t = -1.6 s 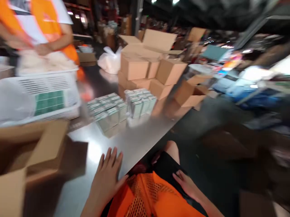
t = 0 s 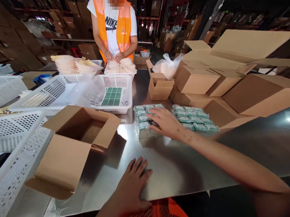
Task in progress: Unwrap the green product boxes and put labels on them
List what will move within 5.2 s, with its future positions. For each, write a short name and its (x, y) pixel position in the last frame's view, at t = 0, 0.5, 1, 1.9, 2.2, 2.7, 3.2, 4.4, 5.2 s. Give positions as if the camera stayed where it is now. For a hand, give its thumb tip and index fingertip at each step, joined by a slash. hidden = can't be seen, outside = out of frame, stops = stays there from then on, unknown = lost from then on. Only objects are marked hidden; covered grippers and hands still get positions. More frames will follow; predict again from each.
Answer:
green product box: hidden (141, 146) (140, 170) (139, 158) (137, 154) (118, 169) (110, 173) (107, 174) (107, 174)
green product box: hidden (150, 153) (161, 160) (156, 156) (157, 157) (157, 157) (157, 157) (156, 173) (172, 175)
clear plastic wrappers: hidden (141, 146) (140, 166) (126, 193) (111, 176) hidden hidden hidden hidden
left hand: (152, 210)/(152, 172) (134, 174)/(135, 164) unknown
right hand: (150, 123)/(147, 114) (153, 155)/(145, 149) (148, 204)/(147, 181) (154, 184)/(155, 167) (141, 174)/(128, 167) (117, 190)/(117, 182) (140, 192)/(135, 182) (174, 182)/(170, 179) unknown

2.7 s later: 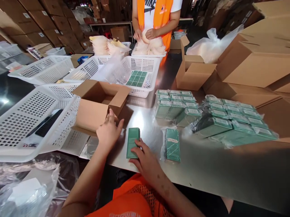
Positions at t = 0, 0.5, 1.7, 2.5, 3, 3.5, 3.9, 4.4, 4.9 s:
green product box: (133, 143) (126, 143) (123, 143) stops
green product box: (172, 144) (172, 144) (169, 158) (188, 165) (173, 166) (183, 168) (186, 169) (183, 167) (175, 168)
left hand: (121, 120)/(111, 111) (126, 142)/(123, 132) (165, 138)/(164, 138) (176, 157)/(177, 160) (164, 150)/(155, 158) (172, 166)/(165, 169) (174, 162)/(166, 147) (170, 153)/(165, 151) (171, 164)/(165, 151)
right hand: (130, 159)/(131, 152) (149, 167)/(147, 157) (188, 172)/(183, 169) unknown

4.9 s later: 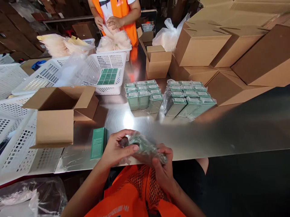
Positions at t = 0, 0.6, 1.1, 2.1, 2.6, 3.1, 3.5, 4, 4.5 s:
green product box: (99, 143) (99, 143) (99, 143) (96, 141) (87, 143) stops
green product box: (146, 149) (147, 140) (140, 145) (107, 141) (100, 142) stops
green product box: hidden hidden hidden hidden hidden (140, 119) (139, 159) (140, 153) (116, 150)
green product box: hidden hidden hidden hidden hidden (141, 114) (140, 125) stops
left hand: (138, 146)/(136, 138) (150, 148)/(140, 134) (132, 151)/(132, 141) (102, 158)/(103, 143) unknown
right hand: (156, 157)/(157, 153) (156, 158)/(157, 142) (143, 134)/(149, 124) (103, 160)/(103, 131) (114, 119)/(114, 100) (142, 125)/(146, 114) (135, 181)/(144, 149) (143, 175)/(152, 164) (136, 139)/(132, 124)

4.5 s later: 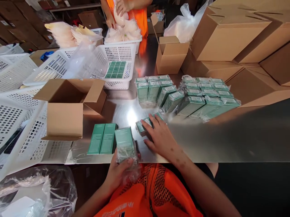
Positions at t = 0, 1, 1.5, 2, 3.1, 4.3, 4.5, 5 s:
green product box: (126, 148) (126, 139) (122, 132) (121, 136) stops
green product box: (150, 124) (164, 118) (164, 118) (164, 118) (174, 119) (162, 151) (161, 152) (157, 147)
clear plastic wrappers: hidden hidden (128, 173) (122, 183) hidden hidden hidden hidden
left hand: (134, 156)/(131, 148) (117, 150)/(119, 149) (126, 172)/(115, 187) (132, 183)/(126, 192) unknown
right hand: (145, 138)/(142, 122) (124, 124)/(123, 122) (120, 127)/(125, 115) (117, 155)/(116, 128) (162, 126)/(154, 115) (168, 161)/(165, 159) (169, 163)/(167, 162) (165, 154)/(162, 154)

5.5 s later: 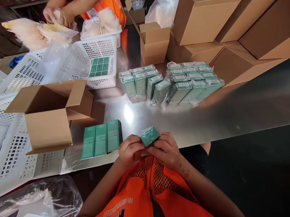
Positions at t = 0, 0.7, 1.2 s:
green product box: (149, 137) (150, 132) (137, 135)
left hand: (141, 144)/(144, 147) (146, 140)/(143, 140) (133, 144)/(135, 139)
right hand: (150, 146)/(146, 148) (150, 131)/(147, 120) (134, 123)/(135, 118)

